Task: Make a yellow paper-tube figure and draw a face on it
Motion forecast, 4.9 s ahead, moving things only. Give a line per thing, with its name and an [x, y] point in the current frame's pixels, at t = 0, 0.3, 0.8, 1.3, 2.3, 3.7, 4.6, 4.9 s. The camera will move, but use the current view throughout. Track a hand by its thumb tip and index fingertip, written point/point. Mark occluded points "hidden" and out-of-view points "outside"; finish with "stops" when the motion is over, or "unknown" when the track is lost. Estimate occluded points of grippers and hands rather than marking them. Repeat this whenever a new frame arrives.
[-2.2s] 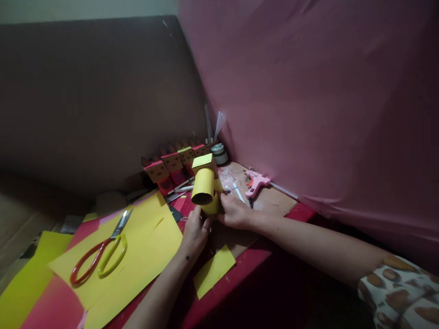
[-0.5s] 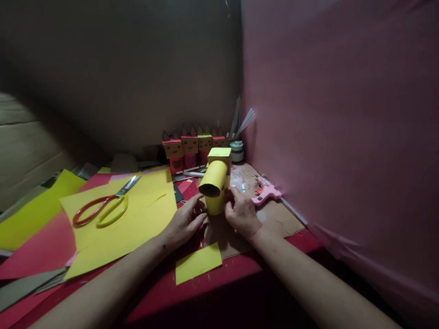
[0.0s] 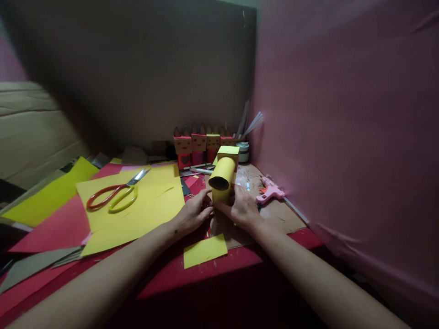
yellow paper-tube figure with cardboard head: [224, 174] [225, 175] [225, 174] [224, 172] [221, 168] [219, 170] [222, 168] [215, 169]
left hand: [211, 207]/[215, 191] [212, 210]/[219, 192] [215, 207]/[210, 185] [229, 201]/[222, 178] [220, 184]/[211, 170] [211, 177]/[203, 169] [216, 185]/[209, 174] [216, 183]/[209, 171]
right hand: [217, 201]/[225, 192] [218, 201]/[226, 196] [245, 178]/[246, 168] [224, 179]/[223, 165] [222, 179]/[229, 169] [223, 184]/[227, 174] [243, 182]/[243, 164] [225, 172]/[213, 143]

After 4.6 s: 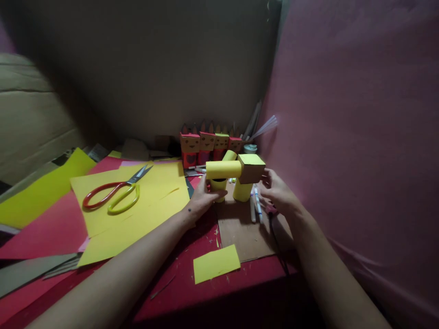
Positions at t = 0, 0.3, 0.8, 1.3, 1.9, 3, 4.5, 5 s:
left hand: [227, 191]/[220, 178] [228, 189]/[219, 174] [228, 186]/[222, 174] [227, 192]/[221, 182] [226, 192]/[219, 181] [217, 189]/[215, 178] [214, 193]/[213, 180] [228, 203]/[225, 190]
right hand: [255, 190]/[255, 170] [242, 180]/[232, 148] [229, 186]/[217, 161] [236, 181]/[225, 148] [242, 187]/[244, 172] [236, 193]/[241, 178] [229, 201]/[236, 186] [226, 210]/[228, 192]

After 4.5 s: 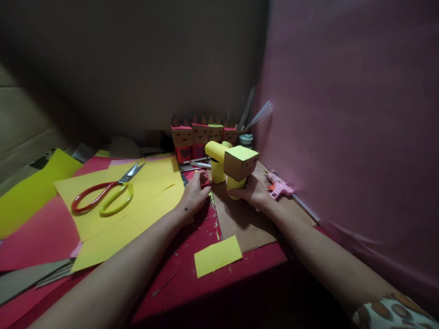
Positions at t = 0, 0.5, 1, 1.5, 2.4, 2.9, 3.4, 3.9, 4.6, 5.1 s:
yellow paper-tube figure with cardboard head: [232, 166] [228, 170] [228, 174] [227, 173] [223, 172] [224, 173] [226, 172] [225, 172] [228, 172] [229, 170]
left hand: [211, 186]/[210, 173] [226, 195]/[222, 182] [224, 202]/[226, 183] [227, 203]/[225, 186] [228, 204]/[224, 186] [228, 203]/[224, 190] [230, 201]/[226, 188] [230, 202]/[226, 188] [231, 202]/[228, 187] [215, 200]/[221, 195]
right hand: [227, 193]/[233, 178] [224, 202]/[226, 184] [228, 204]/[223, 186] [225, 205]/[220, 184] [236, 202]/[221, 184] [226, 197]/[223, 178] [224, 189]/[229, 186] [225, 190]/[229, 187] [221, 203]/[222, 181] [226, 192]/[229, 178]

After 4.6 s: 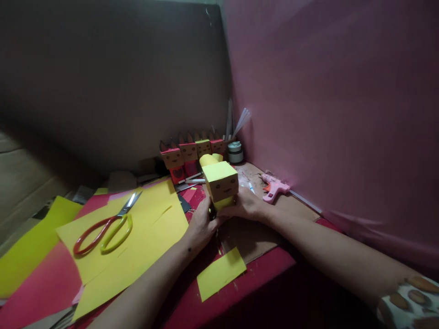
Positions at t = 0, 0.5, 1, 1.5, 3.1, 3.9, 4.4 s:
left hand: [228, 213]/[223, 198] [213, 214]/[218, 208] [227, 217]/[222, 198] [228, 211]/[220, 203] [224, 211]/[219, 203] [224, 220]/[223, 200] [211, 231]/[214, 209]
right hand: [218, 215]/[216, 193] [221, 204]/[222, 189] [218, 208]/[222, 186] unknown

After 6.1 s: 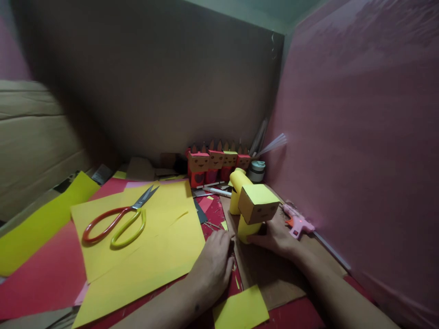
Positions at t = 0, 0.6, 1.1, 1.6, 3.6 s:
left hand: [229, 257]/[238, 238] [229, 255]/[238, 239] [230, 253]/[238, 238] [238, 256]/[240, 250] [206, 219]/[207, 221]
right hand: [247, 236]/[244, 213] [247, 235]/[246, 211] [243, 238]/[242, 213] [246, 240]/[243, 215] [297, 189]/[296, 194]

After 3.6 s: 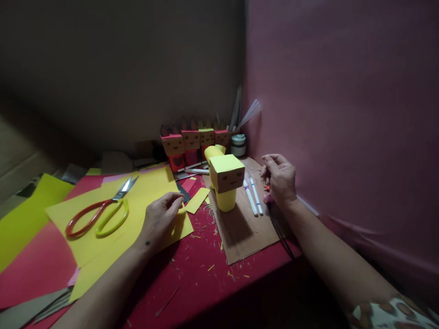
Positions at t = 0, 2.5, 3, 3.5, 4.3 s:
white marker with purple tip: [250, 198] [250, 198] [250, 198] [260, 194] [268, 265]
left hand: [182, 198]/[185, 200] [269, 268]/[260, 257] unknown
right hand: [265, 155]/[266, 160] [224, 249]/[225, 220] [254, 199]/[249, 192] [261, 203]/[254, 194] [222, 259]/[226, 288]

